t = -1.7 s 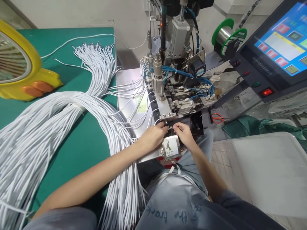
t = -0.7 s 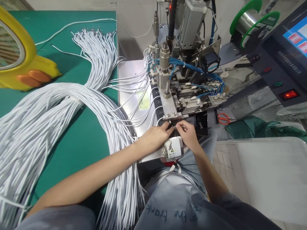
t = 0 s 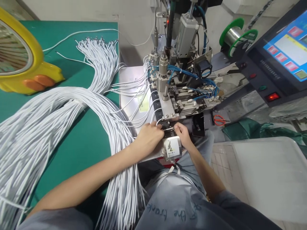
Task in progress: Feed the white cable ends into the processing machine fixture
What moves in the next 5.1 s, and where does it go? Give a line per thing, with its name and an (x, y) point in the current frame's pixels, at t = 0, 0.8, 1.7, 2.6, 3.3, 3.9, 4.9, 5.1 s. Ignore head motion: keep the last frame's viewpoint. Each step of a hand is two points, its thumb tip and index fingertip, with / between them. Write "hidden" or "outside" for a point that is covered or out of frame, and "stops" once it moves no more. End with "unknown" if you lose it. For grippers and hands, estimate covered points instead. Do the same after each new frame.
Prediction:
white cable: (167, 130) (167, 130) (157, 123) stops
white cable: hidden hidden (150, 163) (182, 145) (181, 146) (180, 143) (180, 142) (176, 130)
left hand: (157, 134)/(156, 137) (157, 134)/(158, 136) (178, 151)/(177, 149) (185, 150)/(183, 151) (182, 149)/(180, 155) (177, 145)/(181, 145) (172, 144)/(177, 143) (171, 134)/(170, 136)
right hand: (174, 125)/(176, 131) (176, 131)/(170, 128) (153, 167)/(152, 170) (186, 145)/(181, 145) (183, 144)/(178, 144) (184, 141)/(183, 148) (186, 138)/(187, 141) (187, 127)/(185, 128)

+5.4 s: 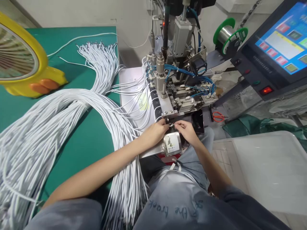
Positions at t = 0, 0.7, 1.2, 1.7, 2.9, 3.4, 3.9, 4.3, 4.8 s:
white cable: (171, 125) (172, 126) (172, 126) (172, 125) (168, 126) (169, 127) (169, 126) (165, 122) (163, 120)
left hand: (167, 129)/(166, 131) (162, 131)/(171, 126) (161, 131)/(168, 127) (163, 130)/(169, 127) (158, 133)/(158, 136) (158, 134)/(159, 136) (158, 134)/(158, 137) (155, 126)/(157, 127) (159, 125)/(156, 127)
right hand: (175, 125)/(174, 126) (174, 124)/(173, 127) (173, 124)/(174, 128) (172, 123)/(173, 125) (177, 123)/(172, 122) (175, 127)/(170, 122) (174, 123)/(175, 127) (182, 130)/(180, 134) (139, 153)/(138, 153)

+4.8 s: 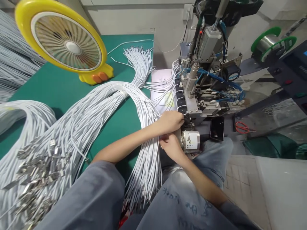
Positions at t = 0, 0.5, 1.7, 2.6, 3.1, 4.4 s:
white cable: (160, 139) (185, 153) (200, 132) (195, 125) (193, 122) (192, 123)
left hand: (182, 120)/(177, 121) (205, 146)/(203, 144) (201, 135)/(201, 136) (191, 128)/(188, 128) (186, 125)/(191, 122) (185, 125)/(191, 123)
right hand: (160, 140)/(159, 140) (182, 150)/(185, 157) (202, 131)/(198, 130) (199, 125)/(195, 126) (195, 121)/(193, 124) (194, 122)/(194, 126)

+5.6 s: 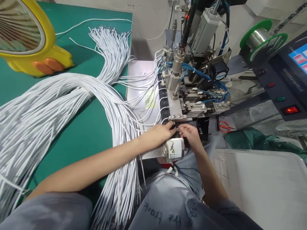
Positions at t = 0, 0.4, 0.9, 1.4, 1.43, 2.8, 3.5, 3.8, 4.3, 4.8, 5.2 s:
white cable: (177, 129) (177, 128) (174, 129) (172, 126) (171, 125) (160, 101) stops
white cable: hidden hidden hidden hidden hidden (184, 139) (183, 137) (181, 137) (182, 138) (180, 131) (177, 128)
left hand: (168, 133)/(174, 129) (168, 133)/(174, 130) (161, 133)/(161, 136) (161, 129)/(161, 132) (160, 128)/(160, 130) (182, 142)/(185, 145) (182, 141)/(184, 143) (180, 140)/(184, 140) (172, 137)/(180, 138) (175, 136)/(176, 134) (167, 132)/(173, 129)
right hand: (179, 128)/(178, 128) (179, 128)/(179, 129) (178, 127)/(180, 132) (189, 128)/(188, 134) (189, 131)/(186, 137) (188, 139)/(184, 139) (186, 137)/(182, 137) (186, 137)/(182, 140) (185, 138)/(183, 141) (184, 131)/(181, 130) (180, 128)/(179, 129)

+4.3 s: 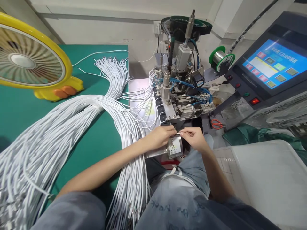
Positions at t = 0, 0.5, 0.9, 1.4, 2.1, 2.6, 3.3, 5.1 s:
white cable: (178, 134) (176, 130) (174, 129) (175, 129) (175, 129) (173, 130) (156, 129) (156, 129)
small bunch of white cables: hidden hidden hidden hidden hidden hidden (143, 96) (139, 83)
left hand: (170, 134)/(177, 134) (173, 133)/(173, 133) (166, 132)/(171, 130) (166, 132)/(173, 127) (168, 133)/(170, 131) (163, 134)/(163, 137) (145, 101)/(145, 92) (142, 79)/(139, 76)
right hand: (180, 133)/(179, 136) (180, 129)/(177, 129) (176, 127)/(176, 129) (176, 128)/(176, 129) (174, 127)/(178, 131) (175, 127)/(177, 131) (171, 137)/(170, 139) (169, 137)/(168, 141)

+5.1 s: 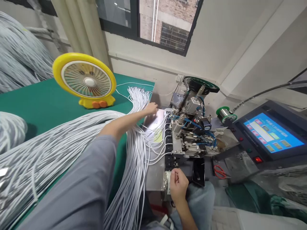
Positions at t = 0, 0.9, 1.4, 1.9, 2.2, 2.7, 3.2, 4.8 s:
small bunch of white cables: (157, 112) (151, 112) (151, 127) (153, 118) (150, 125) (148, 111) hidden hidden
left hand: (162, 110)/(160, 107) (154, 110)/(152, 106) (148, 130)/(153, 128) (154, 122)/(152, 118) (150, 133)/(150, 127) (145, 115)/(147, 114) unknown

